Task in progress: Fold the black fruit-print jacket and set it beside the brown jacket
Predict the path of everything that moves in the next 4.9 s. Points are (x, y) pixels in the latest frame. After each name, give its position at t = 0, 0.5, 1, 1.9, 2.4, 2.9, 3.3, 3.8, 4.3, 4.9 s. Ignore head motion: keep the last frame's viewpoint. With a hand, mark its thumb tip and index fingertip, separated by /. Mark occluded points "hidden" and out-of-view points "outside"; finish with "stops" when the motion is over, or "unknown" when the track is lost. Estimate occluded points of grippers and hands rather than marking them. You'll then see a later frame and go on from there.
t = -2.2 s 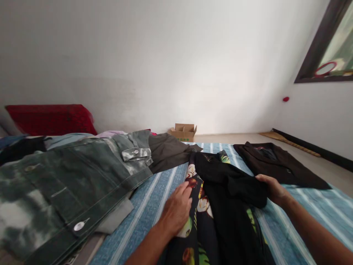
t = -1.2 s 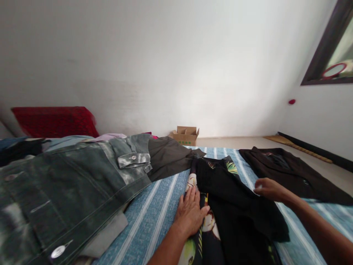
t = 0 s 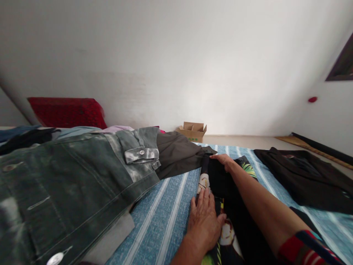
black fruit-print jacket: (234, 217) (235, 216) (237, 217) (241, 220) (242, 221) (248, 216) (247, 217) (244, 217) stops
right hand: (212, 156)/(212, 158) (212, 154)/(214, 154) (213, 156)/(215, 155) (205, 166)/(204, 162) (209, 164)/(207, 159) (215, 155)/(217, 153) (217, 160)/(219, 158) (217, 159)/(219, 156) (219, 159)/(218, 158) (206, 166)/(208, 164)

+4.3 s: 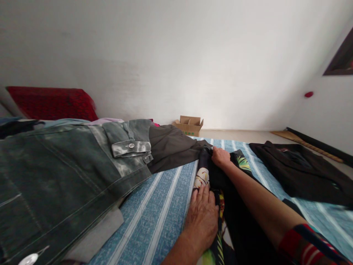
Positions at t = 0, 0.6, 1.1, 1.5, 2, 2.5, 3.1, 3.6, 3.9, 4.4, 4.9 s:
black fruit-print jacket: (236, 210) (235, 211) (236, 214) (248, 225) outside outside outside outside outside outside outside
left hand: (216, 206)/(214, 194) (217, 206)/(214, 194) (218, 206)/(215, 193) (217, 206)/(215, 192) (221, 203)/(217, 191) (225, 219)/(224, 208) outside/(224, 242) outside outside outside outside
right hand: (214, 154)/(212, 152) (200, 160)/(202, 159) (199, 160)/(202, 157) (219, 164)/(219, 160) (293, 223)/(288, 213) (345, 226)/(341, 215) (342, 239)/(329, 216) (304, 247)/(306, 226) (299, 249)/(300, 228) (304, 246)/(295, 233) (318, 263)/(303, 237)

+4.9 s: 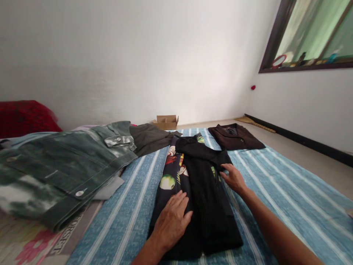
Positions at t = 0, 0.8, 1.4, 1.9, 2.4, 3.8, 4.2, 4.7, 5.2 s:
black fruit-print jacket: (196, 191) (196, 191) (196, 192) (194, 196) (196, 192) (193, 186) (193, 189) (195, 190) (194, 177)
left hand: (188, 213)/(190, 199) (189, 214)/(194, 199) (188, 217)/(195, 201) (180, 217)/(179, 207) (185, 220)/(192, 210) (176, 201)/(183, 203) (180, 195)/(177, 181) (180, 194)/(178, 180) (175, 162)/(179, 164)
right hand: (221, 172)/(219, 166) (204, 167)/(203, 162) (212, 187)/(213, 185) (186, 172)/(191, 177) unknown

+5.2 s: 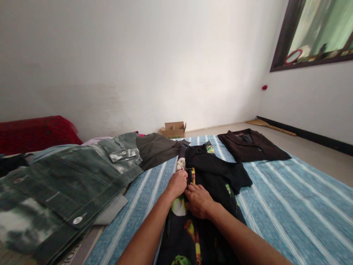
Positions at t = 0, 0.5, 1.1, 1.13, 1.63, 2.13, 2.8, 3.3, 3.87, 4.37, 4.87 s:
black fruit-print jacket: (207, 195) (210, 189) (210, 189) (210, 189) (210, 187) (208, 185) (204, 179) (207, 185) (210, 191) (211, 188) (211, 187)
left hand: (184, 177)/(189, 179) (184, 161)/(188, 157) (186, 162)/(189, 157) (187, 162)/(189, 157) (188, 163)/(190, 156) (192, 160)/(194, 160) (194, 166)/(194, 156) (195, 170)/(194, 158) stops
right hand: (185, 204)/(185, 195) (185, 203)/(184, 194) (224, 176)/(229, 175) (225, 177)/(230, 176) (259, 146)/(258, 145) (257, 144)/(252, 152) (266, 139)/(261, 145) (283, 170)/(289, 176) (276, 197)/(273, 192) (216, 166)/(223, 168) (216, 160)/(222, 168)

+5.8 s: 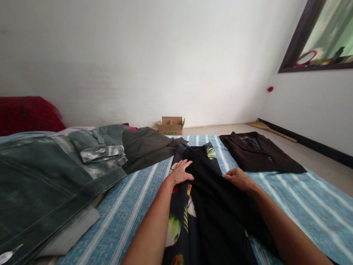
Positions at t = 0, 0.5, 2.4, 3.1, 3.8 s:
black fruit-print jacket: (210, 202) (210, 203) (210, 203) (211, 208) (211, 211)
right hand: (221, 177)/(231, 183) (223, 179)/(234, 188) (213, 166)/(219, 171) (257, 200)/(257, 201) (313, 243)/(321, 258)

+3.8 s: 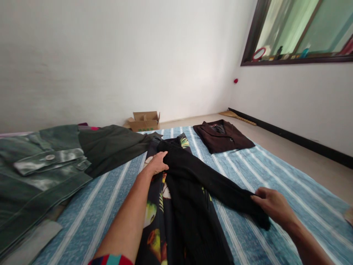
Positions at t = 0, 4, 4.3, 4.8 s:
black fruit-print jacket: (185, 195) (184, 200) (180, 213) (176, 201)
left hand: (167, 167)/(168, 152) (173, 144)/(171, 144) (162, 157)/(161, 158) (158, 180)/(157, 182)
right hand: (253, 195)/(258, 203) outside (178, 225)/(178, 216) (173, 159)/(178, 159)

